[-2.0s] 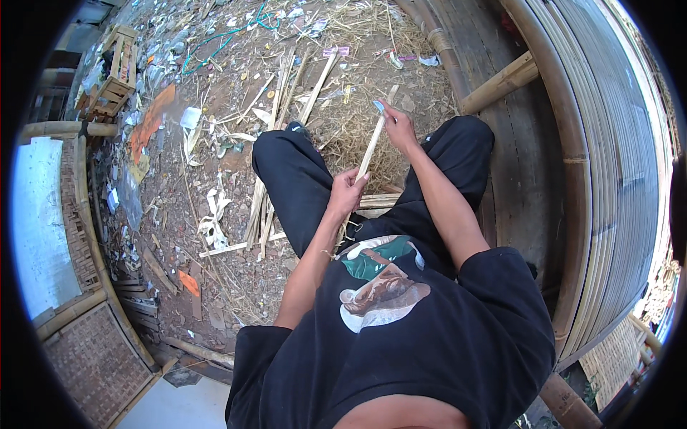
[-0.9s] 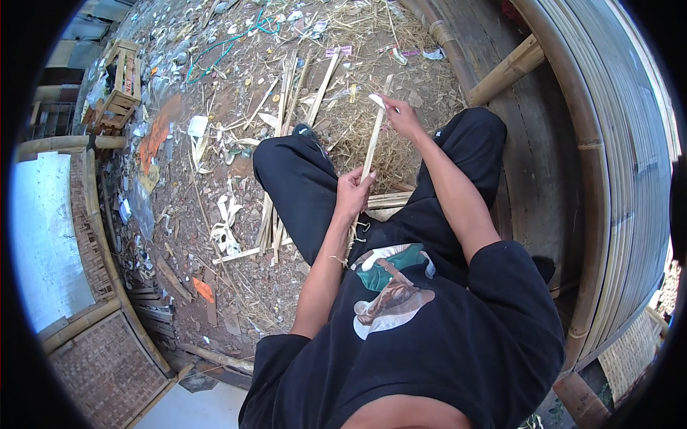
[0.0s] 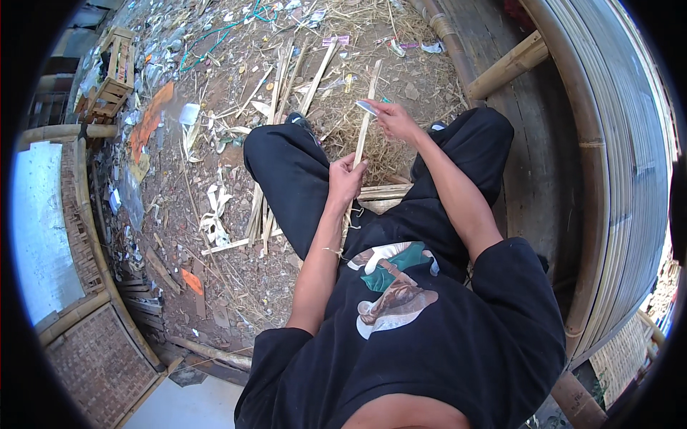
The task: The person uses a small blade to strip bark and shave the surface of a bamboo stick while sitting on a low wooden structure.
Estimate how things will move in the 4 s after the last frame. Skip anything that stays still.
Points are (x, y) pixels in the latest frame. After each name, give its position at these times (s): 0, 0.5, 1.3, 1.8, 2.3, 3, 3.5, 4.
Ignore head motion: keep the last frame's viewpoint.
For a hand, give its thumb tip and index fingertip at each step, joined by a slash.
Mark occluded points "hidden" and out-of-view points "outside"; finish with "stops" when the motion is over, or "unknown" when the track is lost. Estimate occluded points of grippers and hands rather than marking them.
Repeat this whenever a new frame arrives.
small metal blade: (366, 107) (374, 88) (360, 123) (362, 105) (367, 109) stops
right hand: (375, 110)/(363, 98) (383, 92)/(374, 81) (366, 125)/(353, 116) (372, 109)/(361, 98) (375, 113)/(366, 100) (371, 110)/(367, 101) (367, 108)/(370, 108) (368, 108)/(369, 108)

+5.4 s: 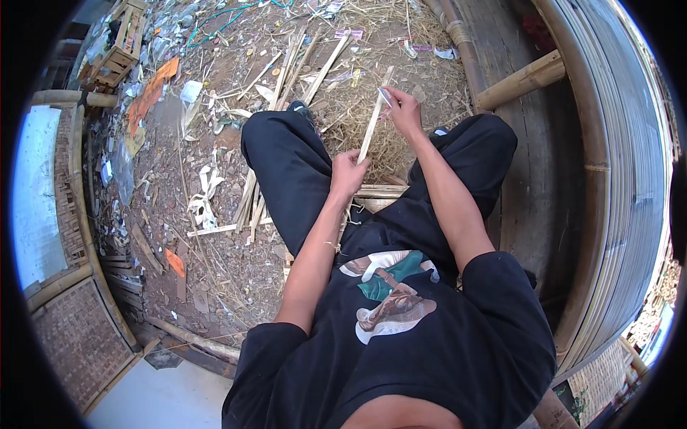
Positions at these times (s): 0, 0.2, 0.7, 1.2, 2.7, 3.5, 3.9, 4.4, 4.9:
small metal blade: (385, 97) (387, 96) (385, 96) (382, 97) (377, 89) (373, 109) (372, 114) stops
right hand: (388, 92)/(384, 84) (390, 92)/(385, 83) (382, 94)/(382, 83) (381, 98)/(379, 86) (387, 88)/(378, 79) (381, 106)/(372, 99) (378, 112)/(371, 106) (376, 115)/(371, 109) (368, 112)/(372, 112)

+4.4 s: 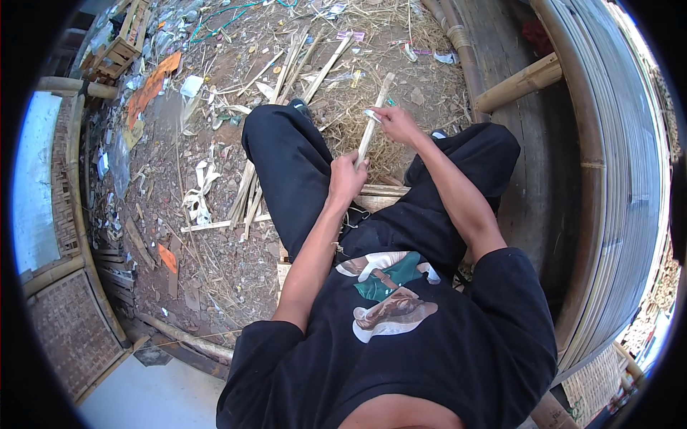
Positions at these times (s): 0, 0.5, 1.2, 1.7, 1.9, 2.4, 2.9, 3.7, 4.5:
long flat bamboo strip: (360, 159) (361, 156) (356, 151) (348, 144) (347, 153) (353, 138) (357, 131) stops
small metal blade: (371, 115) (373, 113) (373, 118) (421, 90) (411, 71) (383, 53) (379, 44) (368, 58) (367, 71)
left hand: (366, 157)/(361, 154) (366, 156)/(360, 151) (362, 148)/(359, 144) (362, 121)/(365, 126) (365, 113)/(367, 117) (359, 106)/(369, 114) (361, 103)/(369, 118) (357, 104)/(365, 118) (354, 103)/(363, 116)
right hand: (376, 113)/(371, 108) (368, 110)/(371, 110) (372, 118)/(369, 113) (413, 94)/(420, 79) (409, 74)/(407, 60) (386, 50)/(377, 38) (385, 42)/(374, 31) (374, 59)/(364, 48) (371, 70)/(364, 60)

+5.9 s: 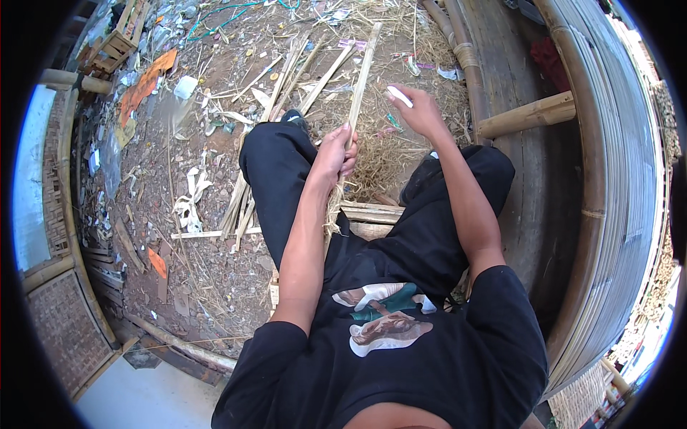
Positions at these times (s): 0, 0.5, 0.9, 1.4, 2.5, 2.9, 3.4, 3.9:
small metal blade: (399, 97) (371, 73) (372, 78) (367, 85) (405, 101) (371, 82) (367, 70) (364, 86)
left hand: (347, 121)/(356, 136) (354, 122)/(362, 137) (354, 125)/(362, 139) (351, 123)/(360, 138) (341, 119)/(350, 133) (347, 122)/(355, 133) (351, 127)/(366, 127) (350, 131)/(363, 131)
right hand: (391, 97)/(392, 81) (376, 73)/(367, 62) (375, 79)/(367, 67) (369, 85)/(362, 76) (395, 105)/(398, 88) (372, 82)/(364, 68) (374, 73)/(367, 61) (368, 86)/(362, 74)

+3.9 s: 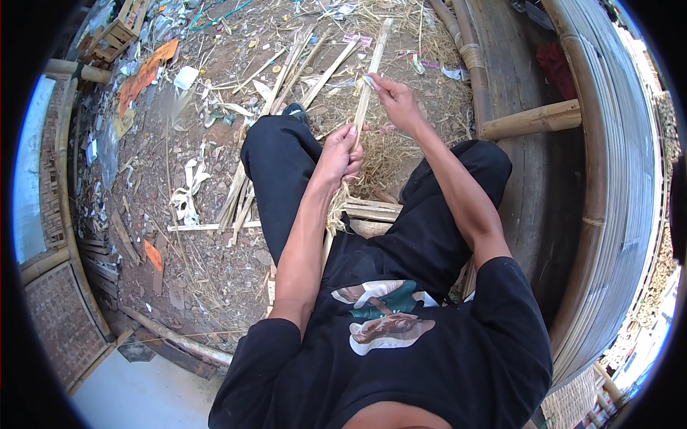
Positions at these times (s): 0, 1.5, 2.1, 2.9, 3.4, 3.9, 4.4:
small metal blade: (371, 83) (397, 107) (387, 81) (372, 61) (371, 73) (384, 79) (378, 75)
left hand: (355, 128)/(369, 128) (345, 114)/(360, 117) (347, 121)/(357, 128) (355, 131)/(367, 133) stops
right hand: (375, 83)/(370, 70) (388, 105)/(387, 95) (390, 79)/(383, 67) (382, 64)/(371, 49) (379, 77)/(368, 63) (376, 72)/(373, 64) (375, 71)/(373, 66)

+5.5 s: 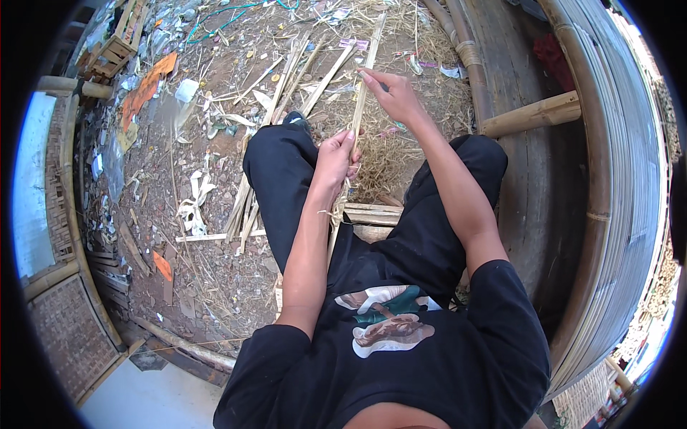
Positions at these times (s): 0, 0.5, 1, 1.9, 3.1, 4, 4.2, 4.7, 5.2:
small metal blade: (372, 80) (363, 87) (403, 85) (371, 67) (369, 87) (398, 90) (385, 71) (387, 50) (382, 58)
left hand: (353, 130)/(364, 131) (352, 129)/(363, 130) (350, 128)/(359, 134) (361, 132)/(369, 138) (359, 135)/(368, 140) (350, 131)/(359, 137) (355, 132)/(363, 137) (364, 133)/(375, 138) (362, 138)/(372, 144)
right hand: (365, 78)/(360, 63) (362, 85)/(354, 74) (393, 92)/(391, 79) (375, 70)/(368, 60) (364, 84)/(363, 77) (390, 94)/(389, 76) (387, 74)/(381, 61) (392, 49)/(384, 37) (386, 57)/(380, 46)

